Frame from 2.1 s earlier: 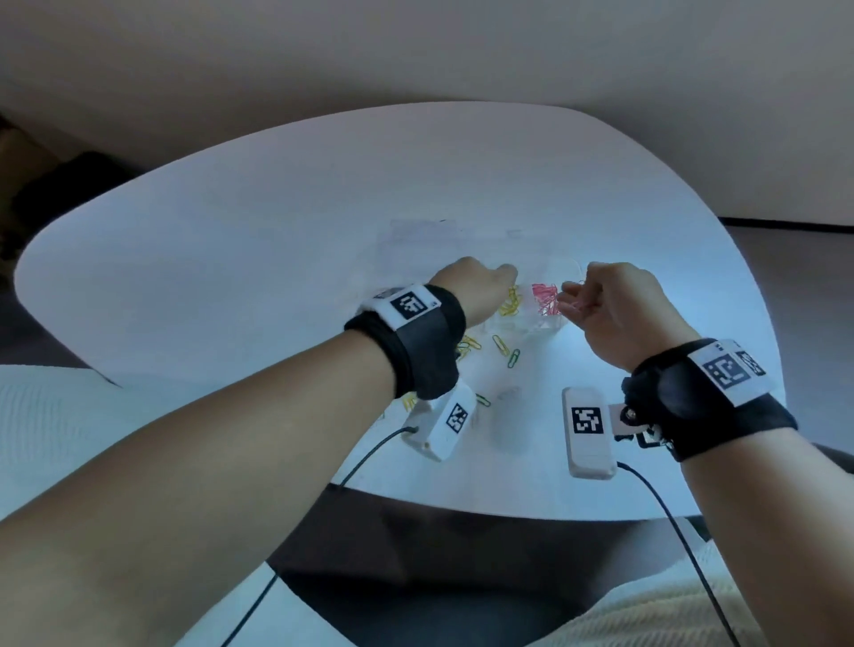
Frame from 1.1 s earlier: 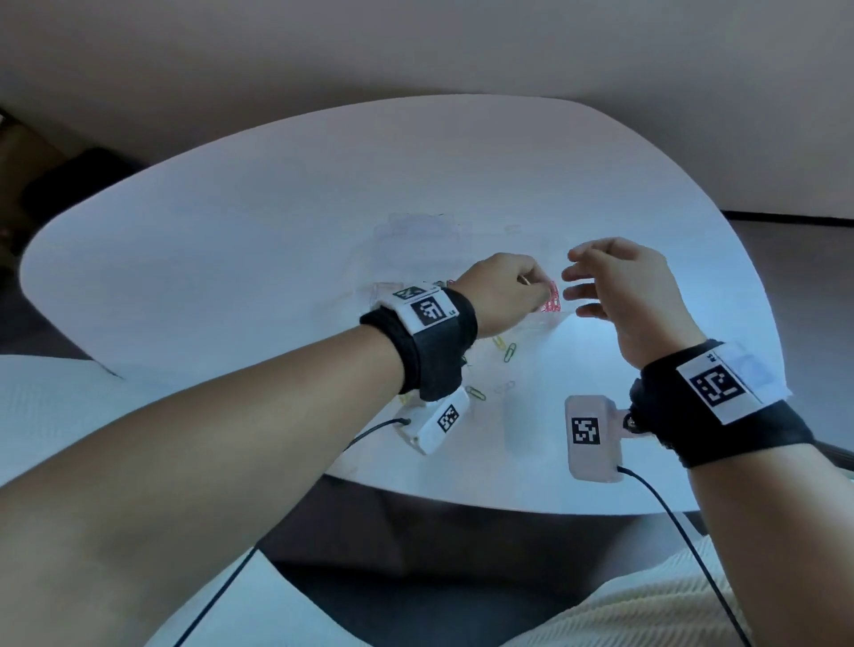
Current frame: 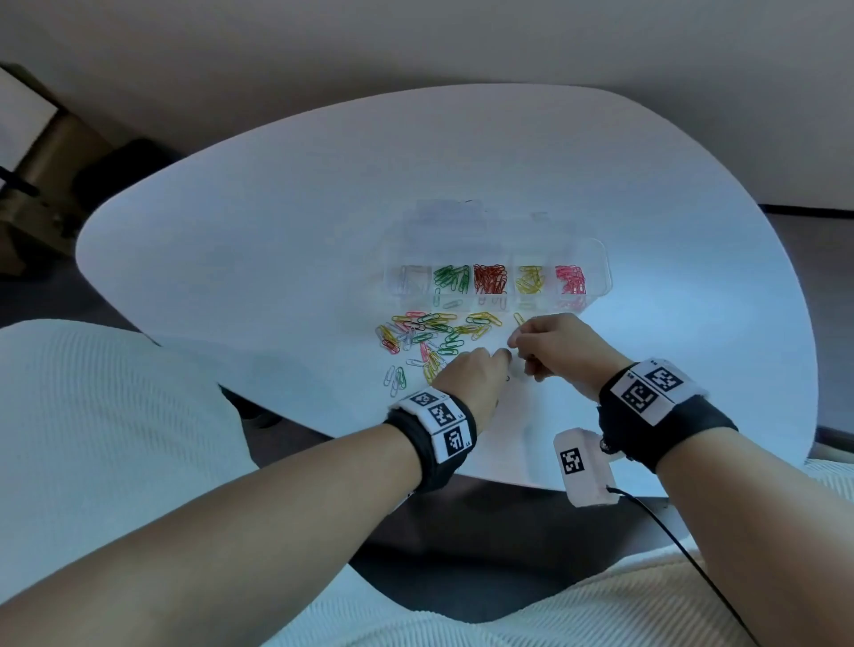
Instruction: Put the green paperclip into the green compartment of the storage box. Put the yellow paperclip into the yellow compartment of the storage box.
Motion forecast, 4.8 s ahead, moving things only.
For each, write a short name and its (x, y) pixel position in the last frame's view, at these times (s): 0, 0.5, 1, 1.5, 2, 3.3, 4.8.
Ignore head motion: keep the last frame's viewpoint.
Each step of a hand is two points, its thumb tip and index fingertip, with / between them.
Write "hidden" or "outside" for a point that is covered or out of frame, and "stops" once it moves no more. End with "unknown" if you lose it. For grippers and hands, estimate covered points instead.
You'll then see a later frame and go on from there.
left hand: (487, 386)/(497, 369) (388, 326)/(390, 340) (392, 375)/(387, 368) (384, 372)/(383, 367) (396, 346)/(391, 358) (413, 247)/(408, 249) (369, 326)/(389, 322)
right hand: (524, 345)/(514, 352) (452, 373)/(440, 382) (444, 412)/(408, 394) (440, 390)/(467, 388) (500, 347)/(505, 368) (443, 252)/(435, 259) (412, 366)/(419, 371)

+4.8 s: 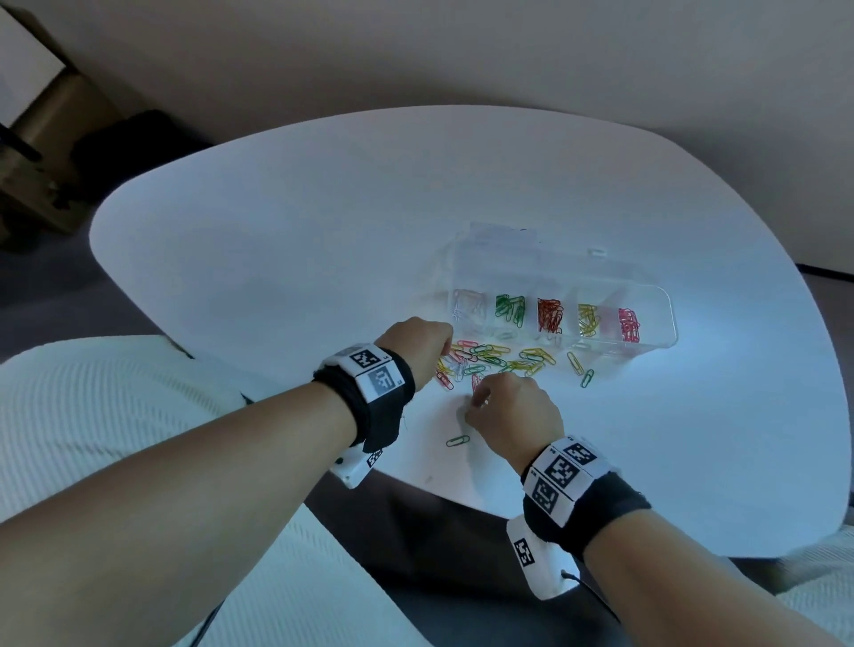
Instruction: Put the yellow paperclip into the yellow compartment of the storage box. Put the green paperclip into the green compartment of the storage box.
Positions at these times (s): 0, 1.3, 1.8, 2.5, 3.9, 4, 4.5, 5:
left hand: (423, 353)/(443, 350) (447, 381)/(458, 355) (476, 339)/(497, 324) (487, 366)/(490, 362) (468, 276)/(464, 292) (470, 265)/(475, 286) (494, 250)/(495, 267) (492, 380)/(519, 368)
right hand: (470, 402)/(474, 406) (502, 374)/(499, 374) (556, 370)/(576, 380) (547, 376)/(544, 380) (496, 262)/(485, 281) (507, 247)/(494, 273) (559, 319)/(544, 317) (522, 417)/(517, 416)

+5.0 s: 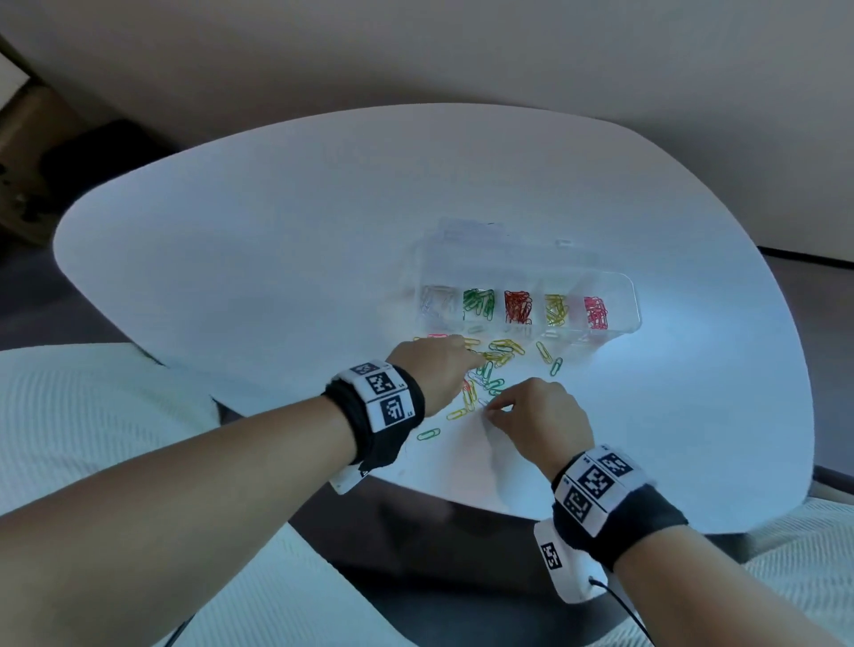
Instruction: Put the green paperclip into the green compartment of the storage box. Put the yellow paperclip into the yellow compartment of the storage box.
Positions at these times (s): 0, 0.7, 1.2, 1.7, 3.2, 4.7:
left hand: (459, 372)/(487, 359) (448, 369)/(462, 365) (446, 341)/(444, 352) (430, 363)/(436, 363) (418, 282)/(432, 302) (453, 377)/(463, 389)
right hand: (490, 407)/(487, 407) (496, 397)/(502, 408) (489, 350)/(504, 381) (480, 373)/(479, 371) (484, 339)/(483, 335) (539, 399)/(536, 407)

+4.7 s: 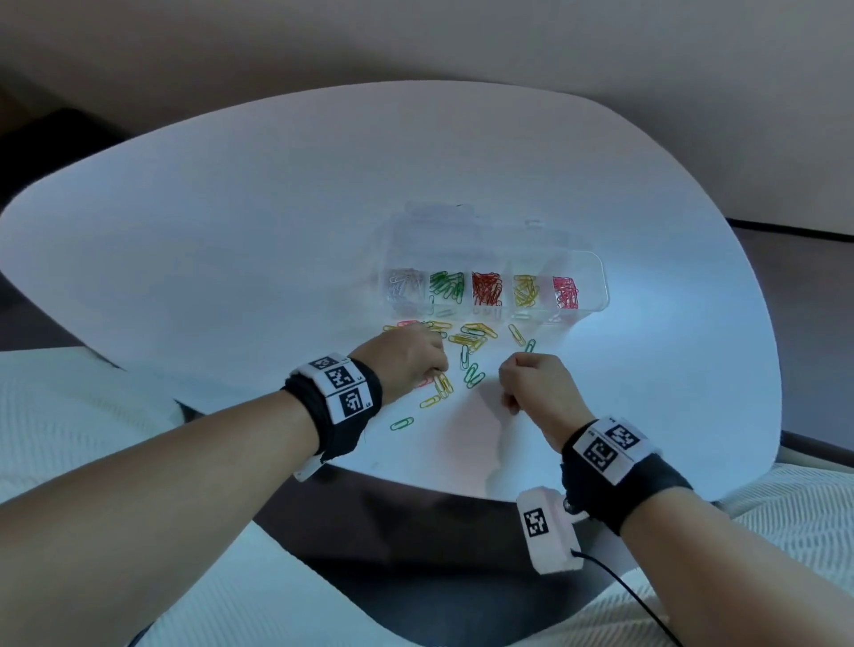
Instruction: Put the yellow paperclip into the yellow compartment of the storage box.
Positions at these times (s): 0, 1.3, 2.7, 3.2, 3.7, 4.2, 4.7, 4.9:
green paperclip: (464, 356) (464, 356) (464, 356) (464, 356) (477, 380) (489, 383) (503, 387) (501, 389)
green paperclip: (475, 380) (495, 393) hidden hidden hidden hidden hidden hidden
left hand: (424, 364)/(435, 376) (444, 359)/(447, 360) (394, 240)/(384, 263) (431, 386)/(411, 402) (397, 423)/(387, 419) (434, 394)/(409, 404) (431, 284)/(419, 284) (419, 296)/(433, 299)
right hand: (510, 382)/(507, 391) (497, 394)/(511, 405) (527, 347)/(550, 361) (497, 363)/(499, 370) (478, 376)/(480, 375) (490, 394)/(507, 405) (508, 369)/(540, 374) (497, 376)/(509, 373)

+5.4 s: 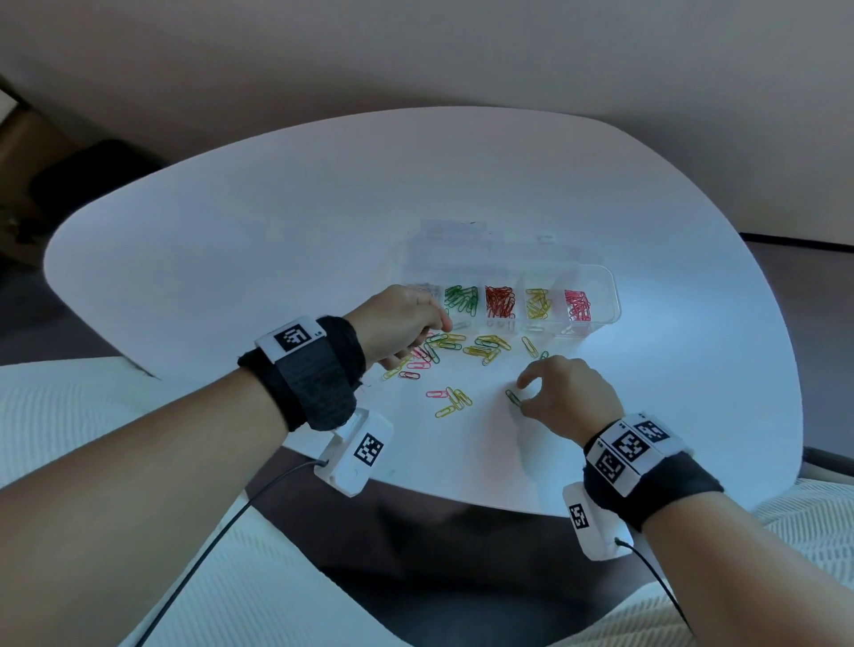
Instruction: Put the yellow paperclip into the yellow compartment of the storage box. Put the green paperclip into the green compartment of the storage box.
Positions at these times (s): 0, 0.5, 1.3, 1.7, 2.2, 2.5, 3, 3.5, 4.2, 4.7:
green paperclip: (543, 356) (543, 356) (543, 356) (543, 356) (543, 356) (543, 356) (537, 376) hidden hidden hidden
bunch of green paperclips: hidden hidden (415, 324) (435, 304) (464, 301) (464, 301) hidden hidden hidden hidden
left hand: (426, 322)/(446, 333) (430, 324)/(448, 336) (440, 302)/(443, 307) (456, 279)/(460, 285) (468, 252)/(468, 264) (431, 334)/(441, 343) (433, 354)/(444, 342) (427, 355)/(428, 359) (434, 354)/(429, 350) (427, 341)/(441, 335)
right hand: (518, 400)/(519, 388) (504, 400)/(516, 401) (490, 334)/(504, 334) (472, 269)/(473, 270) (554, 257)/(539, 261) (572, 366)/(547, 358) (541, 382)/(532, 385) (544, 374)/(542, 361) (515, 349)/(501, 355) (504, 371)/(491, 367)

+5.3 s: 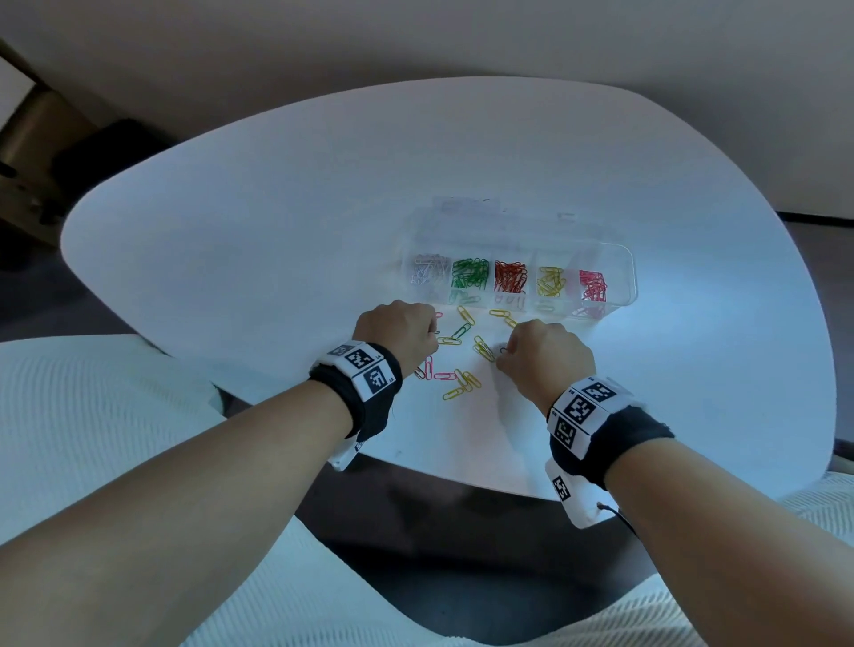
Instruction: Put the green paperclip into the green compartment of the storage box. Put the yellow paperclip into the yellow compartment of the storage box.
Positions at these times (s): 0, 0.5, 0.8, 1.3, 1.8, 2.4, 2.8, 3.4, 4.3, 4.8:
yellow paperclip: hidden (516, 370) (516, 370) (516, 370) (516, 370) (516, 370) (516, 370) (479, 358) (416, 338) hidden
left hand: (431, 327)/(432, 329) (441, 272)/(432, 282) (440, 282)/(452, 286) (445, 266)/(456, 271) (469, 227)/(479, 226) (457, 331)/(461, 327) (496, 376)/(499, 368) (520, 371)/(526, 367) (421, 324)/(433, 320) (381, 302)/(386, 313)
right hand: (505, 350)/(517, 351) (519, 327)/(534, 342) (531, 309)/(544, 300) (503, 194)/(492, 227) (522, 274)/(513, 262) (498, 352)/(488, 348) (552, 339)/(535, 345) (582, 347)/(573, 357) (528, 370)/(514, 363) (526, 375)/(532, 391)

